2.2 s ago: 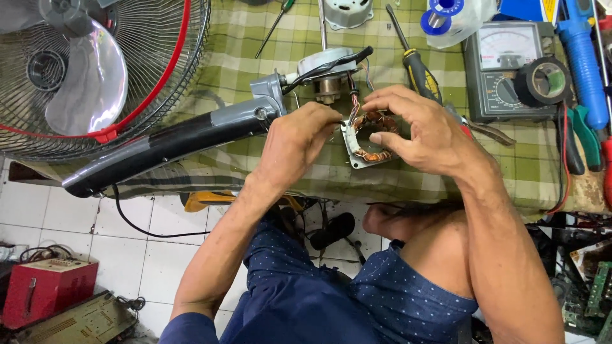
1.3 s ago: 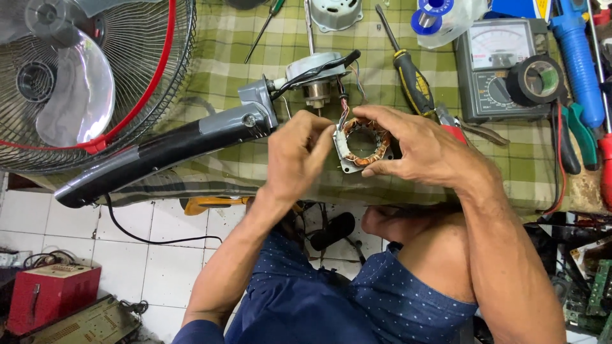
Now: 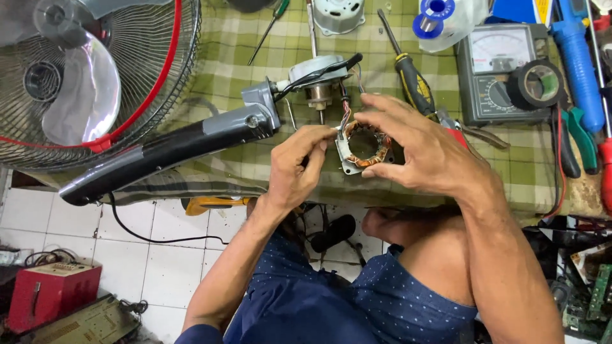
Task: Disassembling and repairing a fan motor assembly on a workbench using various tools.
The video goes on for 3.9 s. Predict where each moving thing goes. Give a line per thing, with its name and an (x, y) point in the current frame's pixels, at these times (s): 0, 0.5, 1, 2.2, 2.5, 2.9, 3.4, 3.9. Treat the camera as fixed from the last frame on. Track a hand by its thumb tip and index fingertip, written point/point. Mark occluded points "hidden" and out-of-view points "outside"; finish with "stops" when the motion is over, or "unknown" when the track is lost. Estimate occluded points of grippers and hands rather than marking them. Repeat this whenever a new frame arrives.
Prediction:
left hand: (320, 143)/(334, 132) (318, 141)/(337, 131) (324, 140)/(333, 126) (326, 143)/(336, 127) (330, 142)/(336, 126) (337, 140)/(340, 128) (333, 136)/(335, 128) (343, 134)/(338, 135)
right hand: (366, 178)/(356, 116) (359, 176)/(346, 135) (355, 179)/(344, 142) (359, 176)/(344, 137) (359, 172)/(344, 137) (361, 174)/(345, 144) (366, 178)/(362, 113) (364, 184)/(367, 107)

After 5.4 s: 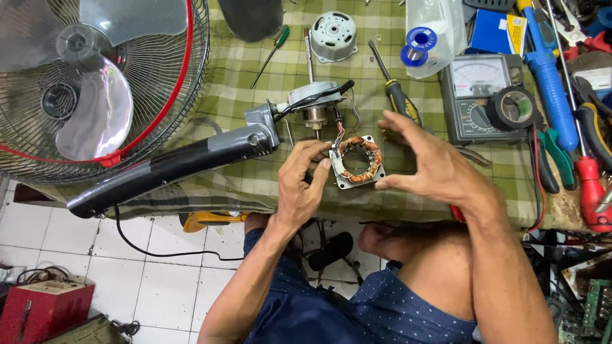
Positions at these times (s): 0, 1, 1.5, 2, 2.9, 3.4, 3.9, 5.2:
copper-wound motor stator: (358, 161) (356, 161) (358, 161) (358, 161) (368, 152) (363, 143) (378, 137) (388, 141)
black and grey fan neck with motor housing: (205, 153) (205, 153) (205, 153) (205, 153) (205, 153) (201, 155) (192, 158) (181, 161)
left hand: (327, 161)/(328, 145) (355, 195)/(325, 134) (356, 196)/(328, 134) (354, 193)/(333, 132) (340, 171)/(342, 143) (294, 96)/(299, 80) (285, 102)/(296, 92) (282, 109)/(292, 86)
right hand: (379, 194)/(384, 112) (373, 201)/(369, 123) (373, 195)/(368, 124) (378, 188)/(364, 126) (377, 179)/(365, 116) (379, 169)/(363, 106) (368, 165)/(374, 96) (297, 128)/(325, 121)

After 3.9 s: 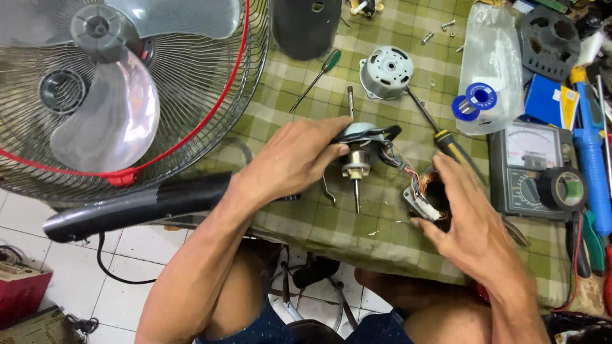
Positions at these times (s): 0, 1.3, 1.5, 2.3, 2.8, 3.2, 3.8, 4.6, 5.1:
copper-wound motor stator: (427, 196) (438, 202) stops
metal rotor with shaft: (356, 161) (359, 167) (360, 171) (361, 189) (359, 192) (359, 191) (355, 184) stops
black and grey fan neck with motor housing: (220, 189) (210, 196) (208, 196) (204, 195) (204, 192) (206, 192) (204, 196) (203, 202) (194, 216)
left hand: (342, 147)/(353, 137) (341, 158)/(354, 132) (342, 162)/(353, 136) (341, 169)/(352, 143) (339, 166)/(350, 143) (340, 167)/(349, 145) (341, 160)/(349, 143) (345, 174)/(355, 147) (330, 212)/(321, 139)
right hand: (415, 226)/(437, 156) (344, 173)/(376, 171) (355, 174)/(376, 171) (344, 197)/(374, 182) (339, 197)/(376, 184) (348, 194)/(378, 181) (350, 216)/(374, 193) (333, 200)/(371, 175) (338, 198)/(371, 183)

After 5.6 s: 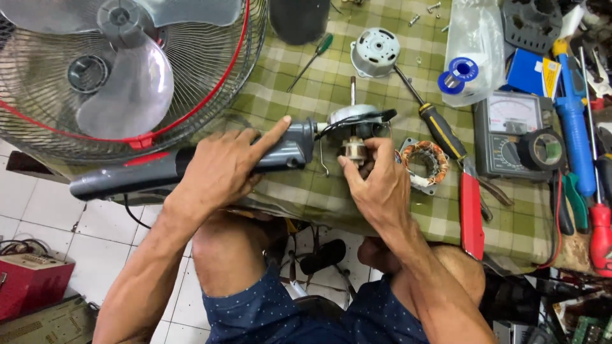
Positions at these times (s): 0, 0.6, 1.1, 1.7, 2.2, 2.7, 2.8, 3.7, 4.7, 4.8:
metal rotor with shaft: (355, 151) (353, 151) (357, 152) (357, 157) (359, 167) (364, 167) stops
black and grey fan neck with motor housing: (225, 158) (212, 160) (238, 156) (237, 156) (237, 155) (241, 153) stops
left hand: (259, 175)/(284, 122) (301, 188)/(310, 117) (335, 128)/(343, 117) (332, 121)/(336, 113) (332, 121)/(337, 112) (338, 115)/(349, 95) (338, 115)/(348, 100) stops
right hand: (343, 160)/(365, 148) (341, 163)/(365, 148) (344, 153)/(366, 144) (347, 159)/(366, 151) (346, 169)/(369, 162) (348, 173)/(378, 160) (357, 170)/(382, 161) (354, 174)/(379, 165) (368, 163)/(375, 160) (365, 162)/(374, 155)

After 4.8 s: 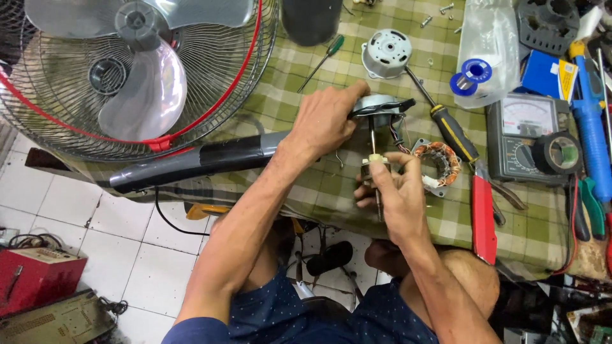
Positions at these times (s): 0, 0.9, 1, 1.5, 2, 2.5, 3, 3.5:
left hand: (349, 118)/(361, 100) (348, 117)/(361, 103) (348, 117)/(362, 102) (349, 119)/(360, 103) (350, 119)/(362, 103) (352, 123)/(363, 102) (349, 132)/(354, 102) (371, 189)/(354, 162)
right hand: (376, 161)/(384, 155) (366, 163)/(383, 163) (372, 161)/(379, 166) (372, 161)/(379, 166) (362, 176)/(387, 166) (357, 178)/(381, 162) (356, 184)/(380, 163) (368, 205)/(382, 165)

